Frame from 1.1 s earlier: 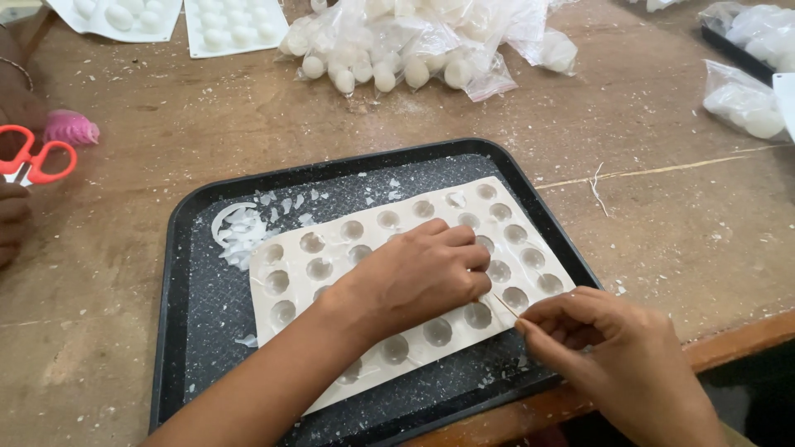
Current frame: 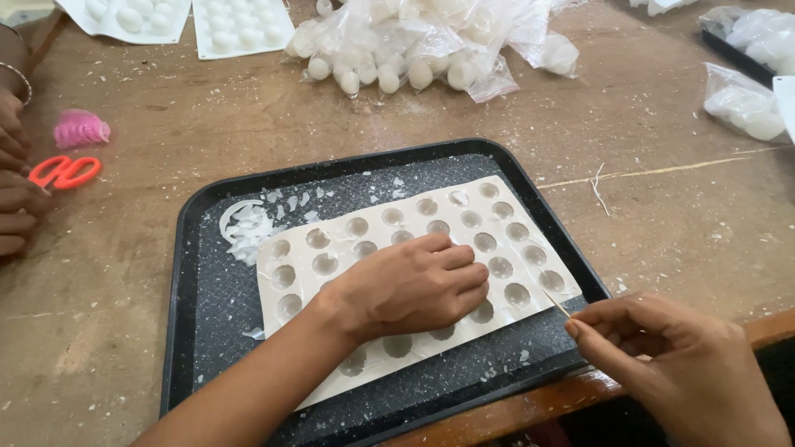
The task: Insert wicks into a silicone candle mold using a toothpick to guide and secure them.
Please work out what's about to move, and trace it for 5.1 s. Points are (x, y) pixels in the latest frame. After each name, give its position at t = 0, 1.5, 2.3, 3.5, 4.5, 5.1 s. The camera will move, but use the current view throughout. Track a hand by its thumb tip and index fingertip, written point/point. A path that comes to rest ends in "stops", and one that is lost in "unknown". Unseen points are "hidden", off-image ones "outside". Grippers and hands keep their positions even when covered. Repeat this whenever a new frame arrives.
wooden toothpick: (558, 305) (549, 315) (433, 379) (406, 356) (380, 355) (364, 341)
left hand: (463, 294)/(461, 287) (412, 254)/(407, 250) (371, 349)/(356, 315) (381, 352)/(388, 317) (313, 300)/(296, 281) (302, 312)/(280, 304)
right hand: (589, 340)/(591, 337) (572, 344)/(578, 342) (454, 404)/(454, 393) (427, 377)/(428, 365) (398, 382)/(399, 370) (380, 371)/(380, 352)

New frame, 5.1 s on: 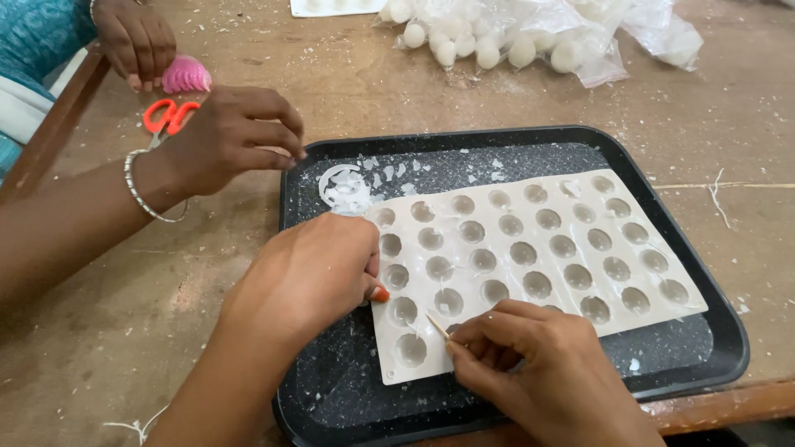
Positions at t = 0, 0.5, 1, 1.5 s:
wooden toothpick: (439, 328) (436, 319) (428, 312) (431, 304)
left hand: (381, 292)/(358, 280) (379, 290)/(362, 279) (397, 308)/(394, 273) (416, 302)/(401, 273)
right hand: (455, 361)/(454, 341) (447, 344)/(448, 332) (442, 336)/(443, 327) (442, 325)/(444, 311)

